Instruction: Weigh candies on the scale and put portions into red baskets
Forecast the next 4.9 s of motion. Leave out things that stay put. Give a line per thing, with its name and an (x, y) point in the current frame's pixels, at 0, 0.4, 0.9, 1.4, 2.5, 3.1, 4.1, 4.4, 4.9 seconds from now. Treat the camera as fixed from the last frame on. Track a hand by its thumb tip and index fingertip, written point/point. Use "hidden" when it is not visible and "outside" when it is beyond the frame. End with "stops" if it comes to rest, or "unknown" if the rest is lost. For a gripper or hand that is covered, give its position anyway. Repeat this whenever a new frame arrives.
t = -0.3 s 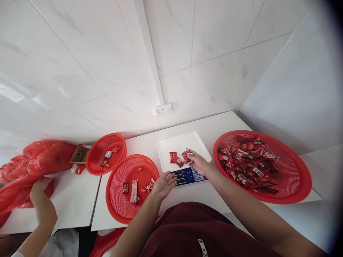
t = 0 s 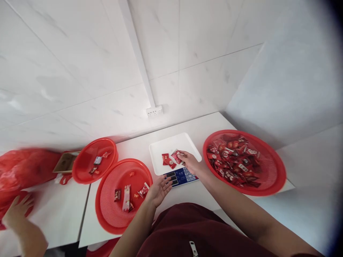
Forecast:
left hand: (164, 177)/(165, 175) (168, 176)/(169, 174) (171, 176)/(172, 175) (172, 177)/(172, 175) (169, 180)/(170, 179) (170, 178)/(171, 178) (167, 180)/(168, 179) (166, 181)/(167, 180) (170, 177)/(171, 177)
right hand: (176, 154)/(174, 151) (200, 149)/(201, 142) (244, 164)/(241, 161) (221, 157)/(220, 154) (220, 159)/(222, 154) unknown

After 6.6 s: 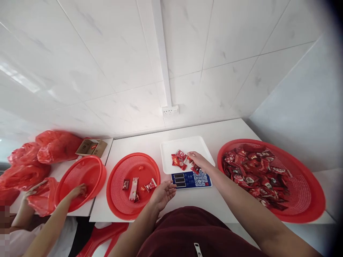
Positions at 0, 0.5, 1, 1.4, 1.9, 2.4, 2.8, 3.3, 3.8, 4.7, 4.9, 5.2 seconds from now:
red plastic mesh basket: (133, 186) (133, 186) (133, 186) (133, 186) (133, 186) (133, 186) (133, 186) (133, 186) (132, 186) (123, 151) stops
red plastic mesh basket: (79, 183) (79, 183) (79, 183) (79, 183) (79, 183) (79, 183) (79, 183) (79, 183) (79, 183) (78, 187) (92, 207) (121, 215)
dark red candy packet: (195, 168) (199, 171) (194, 181) (205, 186) (202, 188) (202, 186) (197, 192) (192, 189) (253, 194) (262, 196) (261, 195) (259, 193)
small orange candy packet: hidden hidden hidden hidden hidden (248, 158) (195, 164) (188, 166) stops
left hand: (170, 181)/(172, 182) (171, 181)/(173, 181) (195, 180)/(193, 181) (201, 182)/(197, 183) (198, 183)/(197, 182) (201, 180)/(200, 182) (195, 186)/(193, 185) (198, 193)/(194, 187) (149, 212)/(151, 194) (105, 191)/(100, 190) (121, 198)/(120, 197) (151, 188)/(147, 190)
right hand: (186, 154)/(188, 156) (192, 155)/(192, 155) (192, 170)/(190, 168) (215, 176)/(211, 173) (251, 169)/(245, 165) (256, 159)/(252, 158) (204, 166)/(199, 163) (193, 195)/(185, 187) (248, 182)/(250, 181) (253, 192)/(259, 194) (252, 189)/(257, 192) (250, 187)/(254, 193)

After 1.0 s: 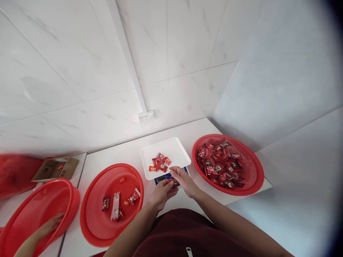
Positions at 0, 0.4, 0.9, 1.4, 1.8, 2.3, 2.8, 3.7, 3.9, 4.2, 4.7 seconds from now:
red plastic mesh basket: (111, 205) (111, 205) (111, 205) (111, 205) (111, 205) (111, 205) (113, 204) (98, 166) stops
red plastic mesh basket: (35, 219) (35, 219) (35, 219) (35, 219) (35, 219) (35, 219) (35, 219) (37, 226) (60, 247) (101, 242) (117, 223)
dark red candy packet: (174, 181) (184, 183) (182, 186) (182, 184) (178, 191) (173, 190) (222, 180) (228, 180) (227, 179) stops
small orange candy packet: hidden hidden hidden (215, 151) (175, 165) (170, 168) stops
left hand: (175, 180)/(173, 181) (180, 180)/(177, 182) (179, 182)/(177, 181) (180, 178)/(180, 180) (176, 185)/(174, 186) (179, 192)/(176, 187) (135, 227)/(136, 206) (78, 220)/(72, 220) (101, 222)/(99, 221) (135, 200)/(131, 203) (125, 175)/(124, 177)
right hand: (171, 171)/(170, 169) (191, 172)/(188, 170) (219, 159)/(214, 157) (219, 150)/(216, 150) (181, 165)/(177, 163) (174, 195)/(167, 190) (216, 171)/(218, 170) (222, 178)/(226, 179) (221, 177)/(224, 178) (219, 175)/(223, 179) (219, 177)/(222, 179)

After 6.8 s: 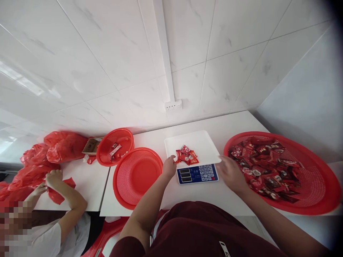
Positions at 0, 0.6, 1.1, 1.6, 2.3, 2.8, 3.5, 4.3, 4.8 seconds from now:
red plastic mesh basket: (138, 178) (138, 179) (140, 181) (139, 182) (138, 182) (141, 178) (154, 180) stops
bunch of red wrapped candies: (185, 154) (185, 154) (182, 152) (183, 152) (149, 167) (149, 170) stops
small orange candy packet: (176, 160) (134, 184) stops
red candy packet: hidden hidden hidden hidden hidden hidden (277, 163) (199, 158) (193, 154)
left hand: (173, 163)/(175, 157) (163, 189)/(159, 180) (165, 194)/(162, 180) (165, 197)/(163, 181) (166, 196)/(162, 179) (168, 184)/(165, 172) (208, 185)/(205, 174) (198, 160)/(193, 158) (210, 169)/(203, 166)
right hand: (219, 166)/(217, 156) (194, 159)/(191, 156) (175, 163)/(175, 150) (183, 157)/(179, 153) (152, 172)/(150, 159) (254, 180)/(254, 169) (269, 165)/(266, 163) (263, 144)/(256, 141) (267, 147)/(264, 145)

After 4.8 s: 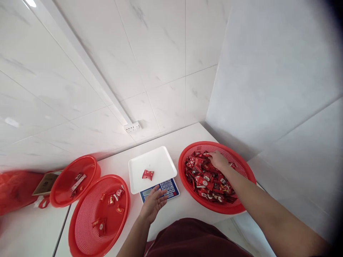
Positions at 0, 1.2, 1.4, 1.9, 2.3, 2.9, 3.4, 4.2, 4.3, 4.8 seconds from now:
red and yellow snack packets: hidden (171, 191) (158, 172) stops
handful of dark red candy packets: hidden hidden hidden hidden hidden (223, 178) (221, 183) (175, 204) (175, 205) (177, 206)
left hand: (160, 189)/(157, 186) (168, 190)/(164, 181) (158, 178)/(149, 173) (168, 198)/(166, 192) (171, 201)/(170, 198) (172, 201)/(171, 198) (175, 203)/(174, 200) (172, 203)/(172, 192) (172, 203)/(173, 193) (176, 198)/(173, 199)
right hand: (208, 156)/(207, 154) (182, 190)/(181, 190) (199, 182)/(196, 178) (219, 171)/(225, 163) (214, 166)/(214, 166) (218, 168)/(216, 163) (213, 173)/(210, 167) (167, 190)/(164, 192) (167, 189)/(165, 191) (170, 189)/(168, 194)

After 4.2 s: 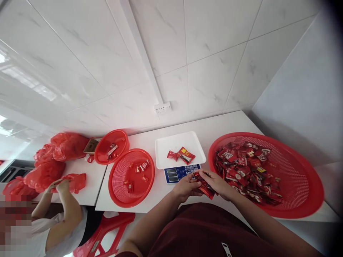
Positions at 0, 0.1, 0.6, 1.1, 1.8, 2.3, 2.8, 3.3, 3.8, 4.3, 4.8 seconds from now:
handful of dark red candy packets: (206, 186) (206, 186) (208, 188) (214, 187) hidden hidden hidden hidden hidden hidden hidden
small red packet with white lettering: hidden hidden (199, 178) (201, 172) (160, 153) (160, 153) (160, 153) (160, 153) (160, 153) (160, 153) (171, 153)
orange-red wrapped candies: hidden hidden hidden hidden hidden hidden (258, 163) (236, 166) (182, 168) (178, 161) (178, 161)
left hand: (204, 183)/(202, 175) (204, 184)/(203, 176) (207, 180)/(203, 181) (203, 170)/(204, 175) (174, 163)/(175, 161) (179, 166)/(180, 165) (181, 169)/(183, 168) (199, 166)/(205, 170) (178, 159)/(185, 161) (167, 157)/(161, 151) (177, 159)/(171, 151)
right hand: (199, 171)/(193, 172) (199, 170)/(194, 172) (203, 171)/(198, 175) (206, 175)/(202, 173) (269, 164)/(263, 159) (257, 162)/(252, 155) (259, 160)/(257, 160) (250, 156)/(233, 154) (215, 171)/(204, 165) (219, 177)/(212, 172) (228, 175)/(222, 170)

